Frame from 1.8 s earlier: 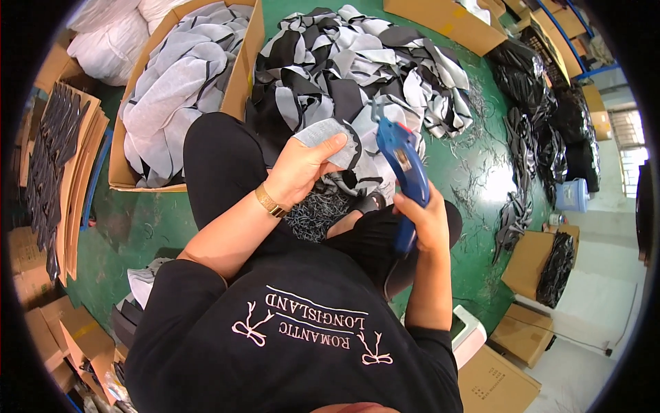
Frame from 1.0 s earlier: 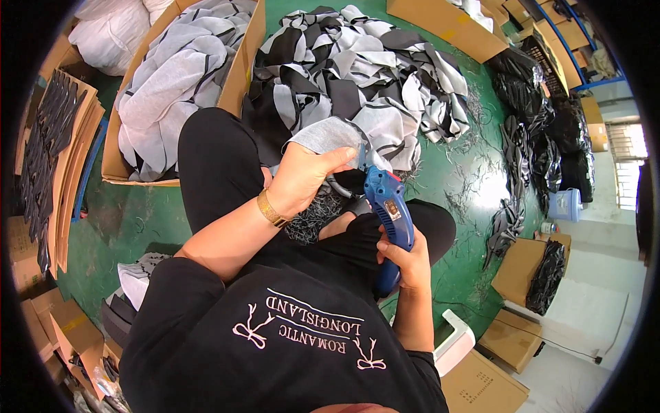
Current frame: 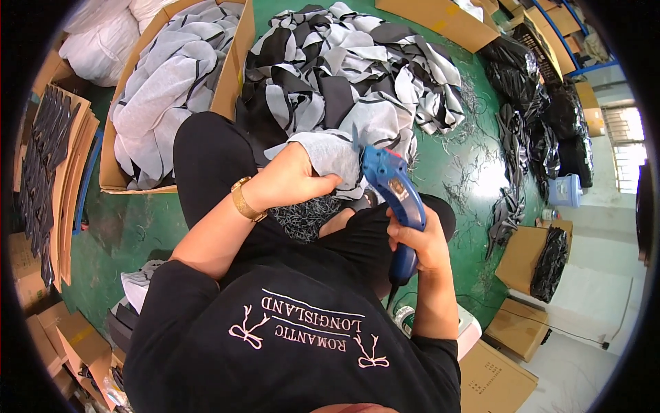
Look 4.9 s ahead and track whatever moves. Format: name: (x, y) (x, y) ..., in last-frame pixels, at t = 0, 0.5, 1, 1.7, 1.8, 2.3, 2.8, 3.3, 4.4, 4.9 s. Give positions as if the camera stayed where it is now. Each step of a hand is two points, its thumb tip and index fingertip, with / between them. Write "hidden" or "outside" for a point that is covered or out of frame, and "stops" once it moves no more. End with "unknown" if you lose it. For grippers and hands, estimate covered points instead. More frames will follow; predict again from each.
blue electric scissors: (397, 193) (370, 143) (398, 221) (387, 226) (387, 223) (388, 209) (391, 144) (379, 154) (383, 205) (385, 207)
grey fabric piece with black trim: (328, 155) (333, 152) (339, 154) (345, 155) (346, 154) (342, 152) (354, 173) (345, 173) (325, 157) (331, 171)
left hand: (342, 179)/(355, 162) (358, 174)/(364, 157) (345, 146)/(356, 137) (352, 158)/(362, 147) (351, 156)/(362, 144) (350, 166)/(361, 151) (362, 187)/(370, 180) (352, 161)/(362, 162) (334, 149)/(339, 144) (336, 169)/(341, 161)
right hand: (392, 231)/(392, 213) (359, 179)/(375, 161) (396, 250)/(390, 236) (385, 258)/(377, 244) (386, 256)/(376, 242) (387, 240)/(379, 227) (377, 182)/(388, 169) (362, 191)/(378, 176) (379, 235)/(382, 217) (381, 237)/(382, 221)

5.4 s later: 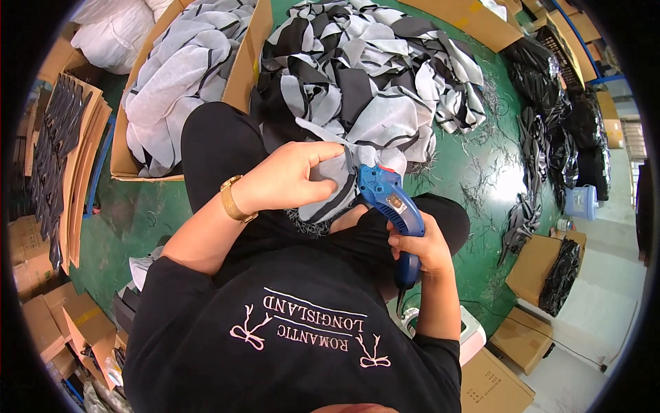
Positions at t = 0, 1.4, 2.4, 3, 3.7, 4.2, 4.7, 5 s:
blue electric scissors: (395, 208) (449, 158) (385, 143) (403, 180) (389, 199) (393, 198) (384, 144) (399, 163)
grey fabric piece with black trim: hidden (316, 107) (342, 132) (326, 130) (307, 118) (313, 120) (340, 144) (325, 138)
left hand: (328, 185)/(340, 169) (322, 124)/(314, 119) (355, 148)/(364, 148) (342, 137)/(345, 133) (339, 137)/(340, 126) (337, 153)/(340, 135) (355, 174)/(362, 161) (342, 139)/(344, 136)
right hand: (391, 242)/(391, 225) (443, 181)/(433, 171) (371, 176)/(385, 161) (391, 214)/(397, 195) (380, 233)/(384, 216) (385, 234)/(388, 214) (366, 183)/(387, 163) (384, 199)/(391, 183)

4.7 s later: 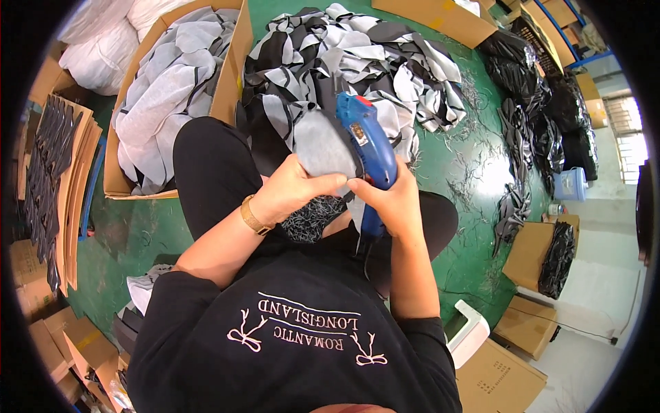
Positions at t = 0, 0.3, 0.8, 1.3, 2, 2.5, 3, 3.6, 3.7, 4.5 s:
blue electric scissors: (367, 145) (383, 162) (376, 210) (379, 207) (388, 157) (389, 174) (382, 207) (392, 184) (394, 185) (375, 200)
grey fabric piece with black trim: (325, 148) (310, 144) (303, 140) (311, 146) (330, 162) stops
left hand: (341, 174)/(347, 162) (327, 143)/(328, 140) (317, 137)/(320, 128) (325, 151)/(328, 140) (337, 174)/(344, 163) (334, 143)/(339, 131) (338, 142)/(347, 127) (339, 148)/(346, 131) (335, 137)/(342, 128) (339, 151)/(345, 121)
right hand: (352, 183)/(371, 163) (371, 197)/(377, 181) (375, 244)/(376, 226) (378, 242)/(379, 224) (375, 194)/(378, 181) (383, 206)/(379, 196) (382, 240)/(375, 227) (391, 219)/(381, 208) (394, 220)/(385, 207) (379, 232)/(368, 223)

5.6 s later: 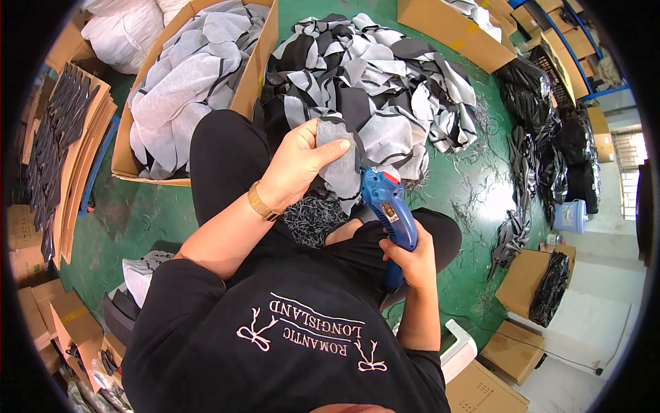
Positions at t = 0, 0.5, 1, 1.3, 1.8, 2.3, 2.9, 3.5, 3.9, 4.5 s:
blue electric scissors: (391, 214) (394, 214) (392, 211) (393, 197) (378, 160) (390, 171) (394, 209) (397, 208) (408, 195) (394, 156)
grey fabric piece with black trim: (339, 160) (341, 164) (333, 168) (338, 172) (350, 204) (343, 158) (335, 136) (325, 134) (338, 148) (356, 164)
left hand: (347, 143)/(349, 134) (350, 160)/(351, 147) (333, 180)/(341, 169) (332, 187)/(340, 175) (352, 161)/(361, 174) (348, 141)/(362, 142) (347, 137)/(348, 128) (351, 146)/(353, 137) (361, 166)/(362, 158) (376, 170)/(380, 163)
right hand: (383, 244)/(389, 228) (387, 247)/(391, 226) (389, 244)/(390, 224) (387, 234)/(387, 216) (369, 198)/(378, 179) (382, 209)/(386, 186) (387, 241)/(389, 223) (389, 240)/(390, 224) (402, 230)/(404, 213) (375, 189)/(393, 175)

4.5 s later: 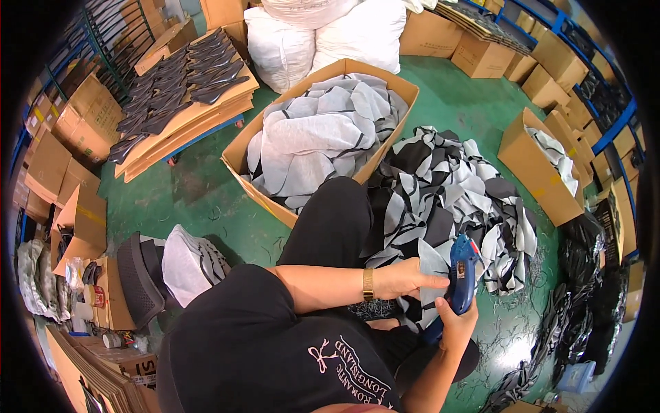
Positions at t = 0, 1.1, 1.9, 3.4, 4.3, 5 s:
blue electric scissors: (461, 279) (440, 318) (444, 316) (459, 283) (433, 312) (484, 289)
grey fabric piece with black trim: (433, 274) (425, 244) (424, 249) (424, 286) (417, 241) (452, 285)
left hand: (447, 284)/(450, 280) (432, 243)/(436, 238) (433, 265)/(436, 257) (433, 296)/(435, 293) (427, 255)/(432, 248) (443, 314)/(448, 301)
right hand: (437, 298)/(453, 293) (424, 342)/(433, 330) (428, 339)/(437, 328) (442, 308)/(450, 302) (417, 339)/(425, 326) (463, 302)/(473, 293)

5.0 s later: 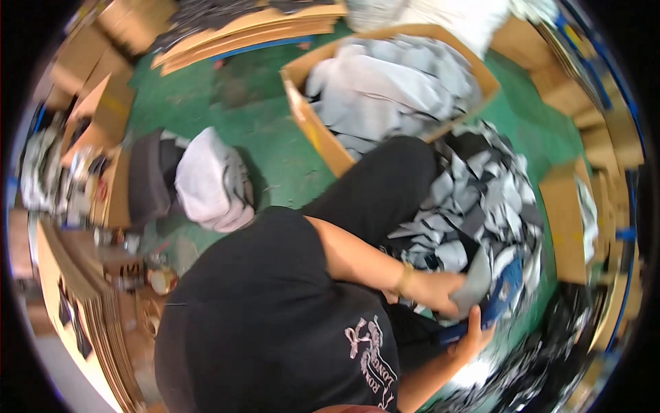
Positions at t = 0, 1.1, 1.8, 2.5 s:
blue electric scissors: (497, 300) (471, 309) (444, 305) (481, 256)
grey fabric piece with black trim: (472, 284) (449, 244) (456, 244) (466, 254)
left hand: (456, 310)/(463, 298) (460, 239)/(465, 238) (467, 241)/(471, 239) (458, 272)/(465, 268)
right hand: (476, 305)/(485, 299) (452, 320)/(457, 312) (428, 328)/(429, 313) (469, 263)/(471, 253)

